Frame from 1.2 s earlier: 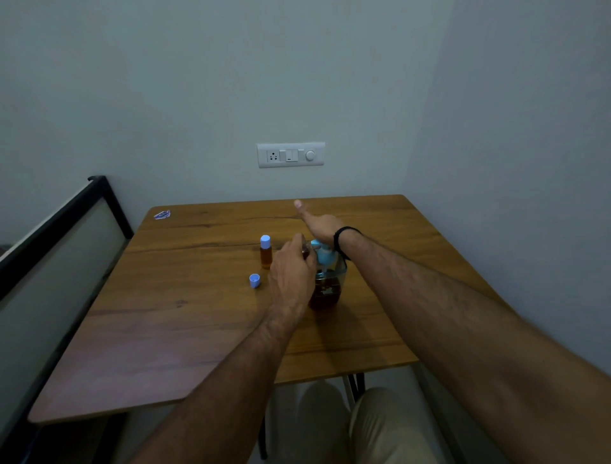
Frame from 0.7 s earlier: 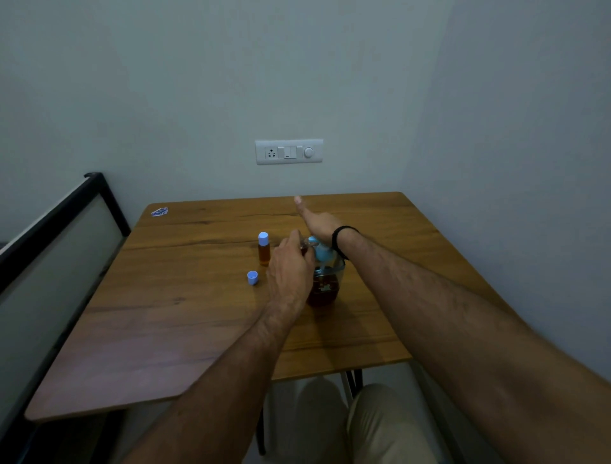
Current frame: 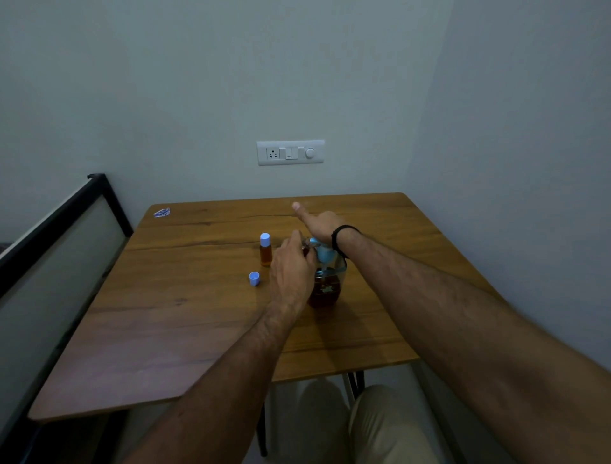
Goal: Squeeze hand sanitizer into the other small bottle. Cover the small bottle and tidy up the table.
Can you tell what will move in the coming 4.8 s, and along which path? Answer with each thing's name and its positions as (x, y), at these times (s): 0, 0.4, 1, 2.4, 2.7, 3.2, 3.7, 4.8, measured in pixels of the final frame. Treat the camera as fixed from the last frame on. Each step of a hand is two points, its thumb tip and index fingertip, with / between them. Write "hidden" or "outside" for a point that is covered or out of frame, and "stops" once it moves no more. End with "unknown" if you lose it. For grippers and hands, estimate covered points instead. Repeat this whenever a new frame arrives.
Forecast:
small clear bottle of amber liquid: (305, 252) (305, 251) (306, 250) (243, 273) (217, 290) stops
small blue bottle cap: (254, 278) (254, 278) (254, 278) hidden hidden (236, 266) (216, 270) (218, 278)
left hand: (312, 246)/(308, 248) (312, 246)/(308, 247) (311, 246)/(308, 248) (254, 265)/(252, 274) (233, 282)/(227, 295) (235, 283)/(229, 296) (233, 279)/(238, 277) (238, 282)/(240, 287)
right hand: (297, 202)/(312, 227) (297, 203)/(312, 229) (298, 204)/(311, 233) (275, 204)/(289, 213) (251, 275)/(246, 264) (235, 264)/(240, 259) (218, 270)/(226, 263) (216, 277)/(238, 276)

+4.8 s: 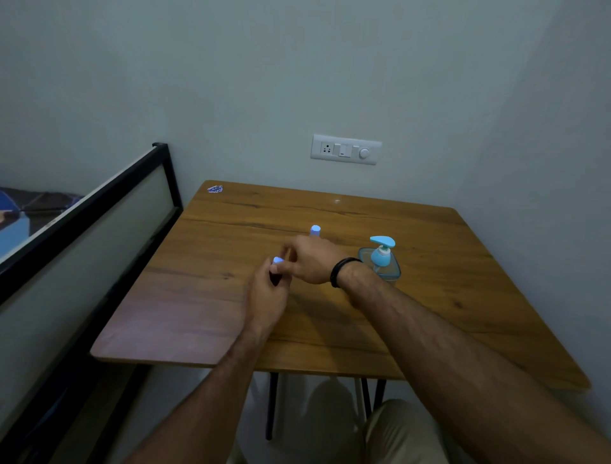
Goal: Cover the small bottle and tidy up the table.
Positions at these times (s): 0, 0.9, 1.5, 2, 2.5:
small clear bottle of amber liquid: (275, 276) (279, 276) (282, 248) (287, 242) (289, 243)
small blue bottle cap: (277, 261) (282, 259) (283, 236) (288, 229) (290, 229)
left hand: (288, 268)/(289, 273) (292, 270)/(289, 267) (290, 250)/(283, 247) (291, 255)/(282, 231) (357, 291)/(334, 264)
right hand: (272, 260)/(291, 263) (273, 258)/(284, 266) (314, 232)/(318, 231) (311, 232)/(316, 231) (333, 199)/(342, 187)

